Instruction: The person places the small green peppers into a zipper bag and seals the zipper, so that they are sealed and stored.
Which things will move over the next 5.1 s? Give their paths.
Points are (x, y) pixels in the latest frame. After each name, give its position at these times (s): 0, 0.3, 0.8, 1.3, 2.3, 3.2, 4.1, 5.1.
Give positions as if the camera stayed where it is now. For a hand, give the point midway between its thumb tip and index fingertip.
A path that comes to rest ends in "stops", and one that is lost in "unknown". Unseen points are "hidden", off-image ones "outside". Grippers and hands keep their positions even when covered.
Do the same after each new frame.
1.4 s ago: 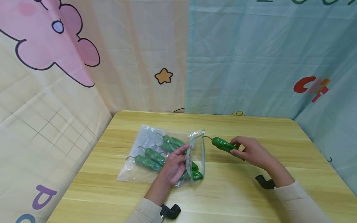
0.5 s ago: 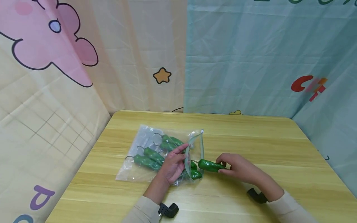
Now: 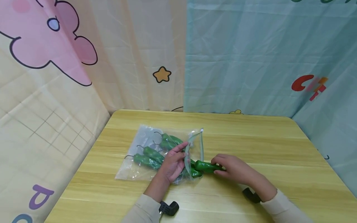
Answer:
small green pepper: (208, 167) (205, 166) (200, 164) (197, 163) (197, 163) (193, 162) (192, 163) (190, 164)
right hand: (212, 171) (209, 169) (204, 167) (199, 166) (201, 165) (193, 163) (196, 164) (203, 165)

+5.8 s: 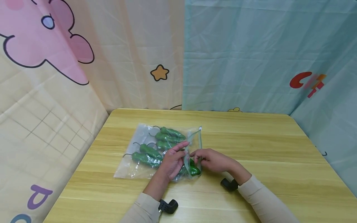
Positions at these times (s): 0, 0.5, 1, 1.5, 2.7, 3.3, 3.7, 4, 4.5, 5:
small green pepper: (187, 162) (177, 157) stops
left hand: (187, 149) (188, 149) (189, 154) (187, 153) (191, 156) (190, 160) (194, 164) (194, 164) (196, 176) (196, 177)
right hand: (199, 164) (201, 154) (205, 141) (204, 132) (199, 128) stops

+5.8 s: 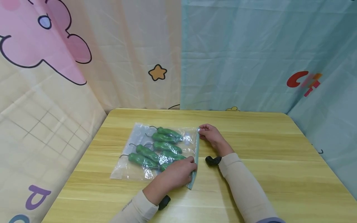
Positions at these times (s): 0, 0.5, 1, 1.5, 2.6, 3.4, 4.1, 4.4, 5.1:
left hand: (191, 177) (193, 180) (193, 180) (198, 157) (198, 125) (198, 126) (196, 129) stops

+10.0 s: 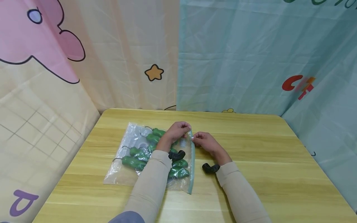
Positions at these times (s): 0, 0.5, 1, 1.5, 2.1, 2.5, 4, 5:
right hand: (192, 140) (192, 140) (191, 140) (191, 142) (192, 143) (191, 144) (192, 146) (192, 149)

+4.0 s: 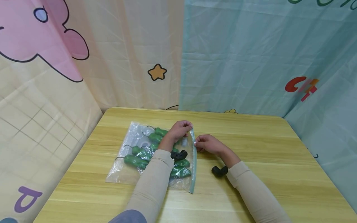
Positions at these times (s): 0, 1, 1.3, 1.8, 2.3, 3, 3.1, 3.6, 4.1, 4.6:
right hand: (194, 146) (194, 149) (194, 150) (194, 151) (194, 153) (194, 156) (194, 156) (194, 157) (194, 160) (194, 162)

